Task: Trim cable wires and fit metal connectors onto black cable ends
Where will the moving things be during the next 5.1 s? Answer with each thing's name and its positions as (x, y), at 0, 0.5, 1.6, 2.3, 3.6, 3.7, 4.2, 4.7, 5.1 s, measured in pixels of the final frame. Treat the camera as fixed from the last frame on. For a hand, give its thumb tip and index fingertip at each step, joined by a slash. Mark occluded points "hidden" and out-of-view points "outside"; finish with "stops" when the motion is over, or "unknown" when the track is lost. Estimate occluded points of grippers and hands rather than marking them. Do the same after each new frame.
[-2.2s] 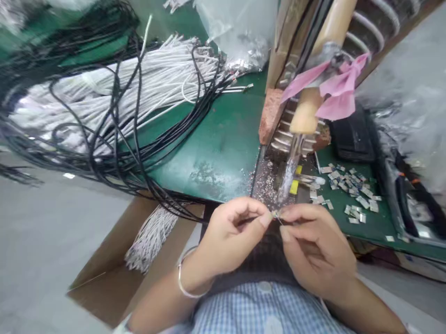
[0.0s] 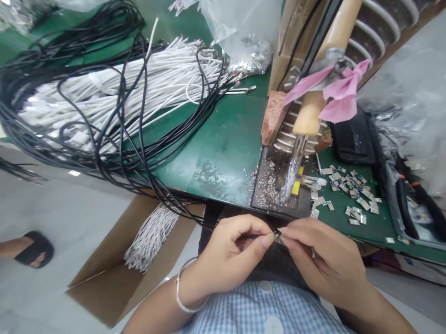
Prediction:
small metal connector: (278, 236) (278, 237) (281, 213) (281, 212) (280, 216) (282, 218) (282, 215) (284, 210) (284, 211)
left hand: (271, 237)/(270, 245) (272, 240)/(273, 246) (278, 219)/(270, 221) (277, 217)/(274, 219) (275, 222)/(272, 225) (273, 225)/(273, 226) (256, 223)/(275, 221) (254, 219)/(274, 215) (255, 220)/(276, 216)
right hand: (289, 238)/(280, 237) (286, 243)/(283, 253) (293, 228)/(291, 235) (293, 226)/(291, 233) (293, 232)/(291, 239) (294, 233)/(292, 241) (296, 229)/(291, 237) (293, 224)/(288, 231) (295, 223)/(289, 231)

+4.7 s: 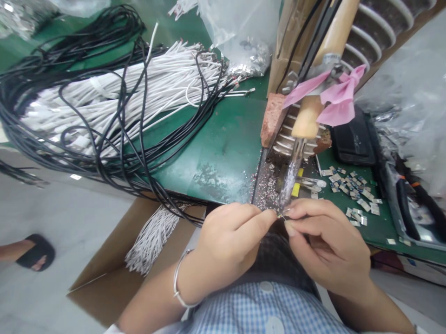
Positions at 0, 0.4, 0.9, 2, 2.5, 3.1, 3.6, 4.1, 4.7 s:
small metal connector: (284, 212) (285, 213) (281, 219) (281, 234) (282, 224) (287, 226) (285, 232) (285, 243) (280, 221)
left hand: (254, 222)/(274, 217) (255, 223)/(276, 219) (251, 228)/(271, 224) (271, 236)/(270, 242) (270, 225)/(264, 240) (270, 229)/(276, 232) (266, 249)/(280, 245) (276, 251)/(272, 265) (271, 222)/(266, 243)
right hand: (294, 226)/(289, 234) (296, 225)/(290, 234) (292, 233)/(286, 242) (291, 238)/(292, 242) (291, 237)/(289, 244) (305, 229)/(305, 235) (287, 241)/(280, 248) (303, 235)/(297, 240) (291, 233)/(291, 242)

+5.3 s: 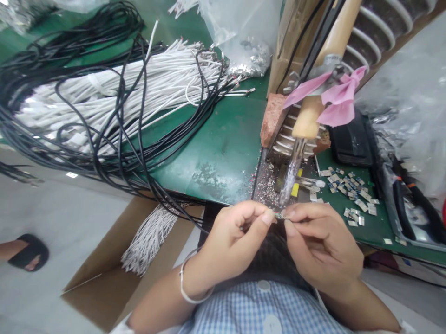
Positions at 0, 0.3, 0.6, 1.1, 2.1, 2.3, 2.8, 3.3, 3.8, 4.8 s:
small metal connector: (282, 214) (281, 214) (281, 216) (281, 215) (280, 219) (280, 223) (286, 237) (281, 228) (287, 239) (284, 212)
left hand: (270, 216)/(268, 234) (271, 215)/(270, 235) (271, 216)/(269, 234) (270, 215)/(268, 235) (271, 216)/(267, 237) (271, 220)/(266, 241) (270, 241)/(270, 247) (268, 243)/(273, 235) (271, 247)/(275, 245) (267, 216)/(272, 214)
right hand: (290, 226)/(292, 234) (286, 225)/(287, 231) (288, 227)/(288, 235) (287, 226)/(289, 234) (288, 229)/(287, 239) (289, 233)/(286, 243) (298, 248)/(295, 257) (283, 239)/(278, 245) (297, 244)/(297, 251) (288, 225)/(289, 232)

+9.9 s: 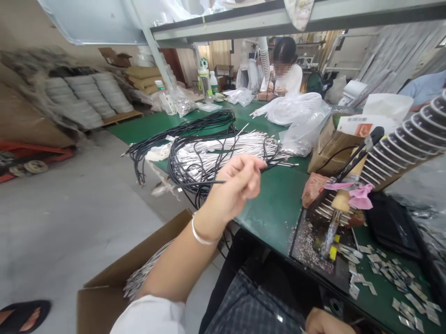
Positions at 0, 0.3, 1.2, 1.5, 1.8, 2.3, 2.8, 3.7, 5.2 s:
black cable: (202, 183) (231, 215) (233, 223) (233, 222) (233, 222) (233, 223) (233, 222) (233, 222) (237, 218)
small metal connector: hidden (309, 294) (318, 309) (318, 308) (318, 309) (318, 311) (317, 313) (316, 314) (325, 264)
left hand: (260, 164)/(261, 173) (306, 294)/(314, 327) (309, 311)/(309, 332) (306, 308)/(310, 330) (305, 307)/(308, 331) (306, 307)/(309, 326) (309, 308)/(309, 326) (306, 305)/(304, 319) (318, 259)/(314, 272)

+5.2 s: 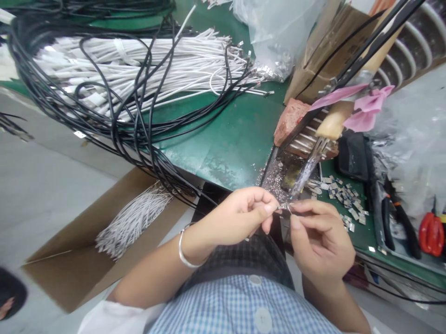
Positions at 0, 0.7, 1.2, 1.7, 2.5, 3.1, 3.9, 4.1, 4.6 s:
small metal connector: (288, 207) (290, 206) (290, 205) (290, 204) (284, 212) (285, 221) (291, 205) stops
thin solder wire: (291, 213) (292, 212) (292, 213) (291, 212) (288, 220) (289, 225) (292, 212) stops
left hand: (282, 204)/(275, 217) (283, 200)/(276, 214) (282, 199)/(274, 213) (282, 198)/(275, 212) (279, 209)/(273, 220) (270, 218)/(273, 224) (272, 205)/(281, 213) (272, 205)/(280, 211) (275, 201)/(279, 206)
right hand: (293, 220)/(293, 223) (295, 219)/(298, 228) (295, 220)/(299, 228) (294, 217)/(298, 226) (292, 224)/(297, 234) (290, 228)/(292, 230) (296, 220)/(298, 224) stops

